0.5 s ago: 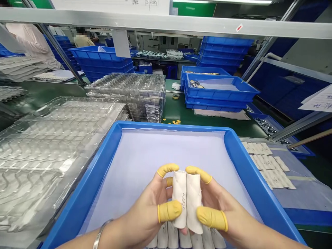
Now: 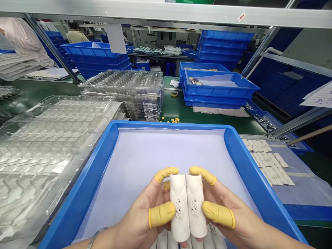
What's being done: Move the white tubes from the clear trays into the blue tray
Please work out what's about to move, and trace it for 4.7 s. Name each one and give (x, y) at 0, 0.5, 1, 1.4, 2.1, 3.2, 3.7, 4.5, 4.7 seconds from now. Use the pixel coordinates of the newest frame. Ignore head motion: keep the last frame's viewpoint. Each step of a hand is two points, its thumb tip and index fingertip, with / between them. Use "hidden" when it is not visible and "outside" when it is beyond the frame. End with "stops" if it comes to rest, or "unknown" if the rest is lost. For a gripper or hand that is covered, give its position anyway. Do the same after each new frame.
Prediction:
white quilted tube: (179, 207) (179, 202) (180, 204) (179, 205) (181, 204) (169, 194) (177, 197) (180, 203) (179, 201)
white quilted tube: (197, 206) (195, 201) (196, 203) (196, 203) (195, 201) (206, 199) (193, 185) (196, 203) (194, 203)
left hand: (178, 202)/(181, 173) (174, 194)/(178, 168) (177, 199)/(178, 170) (181, 210)/(181, 172) (179, 202)/(179, 169) (172, 202)/(169, 188) (180, 193)/(178, 176) (173, 206)/(173, 169) (174, 209)/(172, 171)
right hand: (205, 204)/(191, 174) (202, 195)/(191, 168) (202, 200)/(194, 169) (203, 202)/(191, 169) (201, 207)/(191, 170) (207, 203)/(204, 193) (192, 192)/(200, 185) (208, 210)/(197, 170) (208, 211)/(197, 172)

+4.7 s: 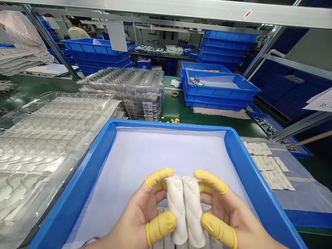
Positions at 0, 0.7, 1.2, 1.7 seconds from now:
white quilted tube: (177, 209) (174, 212) (175, 216) (176, 209)
white quilted tube: (193, 211) (209, 223) (194, 214) (194, 212)
left hand: (171, 218)/(170, 175) (180, 225)/(176, 179) (175, 225)/(176, 178) (171, 205)/(173, 171)
right hand: (209, 221)/(197, 176) (228, 243)/(203, 188) (205, 217)/(194, 175) (209, 212)/(197, 174)

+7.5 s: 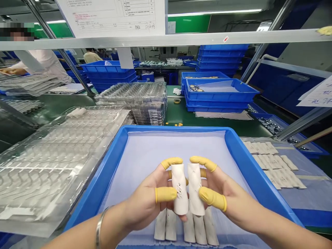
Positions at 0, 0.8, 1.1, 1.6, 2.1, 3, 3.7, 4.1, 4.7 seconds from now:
white quilted tube: (179, 189) (177, 186) (176, 183) (178, 187) (180, 189) (177, 184) (178, 184) (177, 187) (177, 188)
white quilted tube: (196, 189) (193, 196) (192, 192) (193, 195) (194, 195) (193, 192) (192, 193) (191, 192) (195, 196)
left hand: (184, 194)/(184, 166) (173, 182)/(180, 165) (174, 179)/(181, 163) (175, 184)/(177, 164) (179, 198)/(179, 168) (177, 186)/(179, 164) (175, 183)/(179, 164) (181, 192)/(180, 168) (183, 201)/(184, 179)
right hand: (200, 188)/(191, 162) (200, 196)/(190, 167) (199, 188)/(189, 165) (200, 189)/(190, 165) (203, 194)/(193, 164) (200, 184)/(191, 163) (197, 185)/(189, 164) (195, 191)/(186, 166) (190, 200)/(184, 183)

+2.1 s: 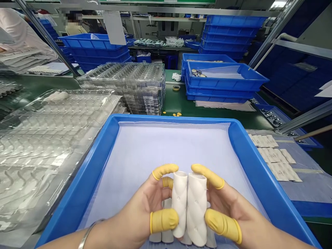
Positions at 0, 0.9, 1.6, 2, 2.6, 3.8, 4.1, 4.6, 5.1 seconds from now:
white quilted tube: (179, 204) (177, 200) (177, 198) (175, 201) (175, 197) (170, 186) (170, 187) (175, 197) (175, 200)
white quilted tube: (197, 209) (195, 204) (194, 203) (192, 200) (197, 205) (204, 183) (187, 188) (193, 198) (193, 200)
left hand: (178, 215)/(178, 170) (175, 199)/(179, 167) (173, 193)/(178, 166) (181, 208)/(179, 169) (182, 211)/(185, 185) (173, 187)/(170, 174) (177, 192)/(174, 166) (175, 210)/(173, 167) (173, 209)/(173, 167)
right hand: (211, 214)/(196, 168) (206, 197)/(194, 165) (202, 197)/(191, 166) (199, 206)/(187, 167) (190, 209)/(185, 192) (203, 189)/(208, 181) (189, 198)/(187, 183) (198, 209)/(191, 166) (203, 209)/(194, 166)

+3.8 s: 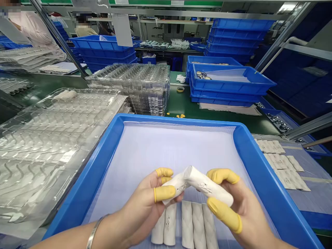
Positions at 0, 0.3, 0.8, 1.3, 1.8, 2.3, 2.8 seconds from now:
white quilted tube: (175, 188) (176, 189) (181, 200) (181, 203) (179, 203) (180, 201) (182, 200)
white quilted tube: (209, 187) (191, 191) (197, 201) (198, 203) (197, 202) (196, 197) (196, 200)
left hand: (178, 189)/(174, 176) (182, 195)/(179, 168) (180, 213)/(178, 169) (178, 212)/(178, 169) (181, 215)/(179, 171) (176, 205)/(178, 168) (178, 203)/(179, 168)
right hand: (209, 193)/(214, 185) (194, 201)/(191, 186) (204, 213)/(196, 169) (209, 214)/(199, 169) (208, 209)/(198, 169) (210, 197)/(200, 168) (206, 202)/(198, 168)

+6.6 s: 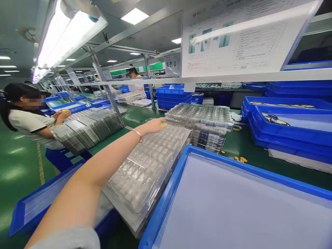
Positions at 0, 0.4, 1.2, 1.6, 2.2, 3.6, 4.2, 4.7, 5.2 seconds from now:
left hand: (168, 128)/(167, 123) outside outside outside outside outside outside/(308, 248) outside/(302, 248) outside/(302, 248)

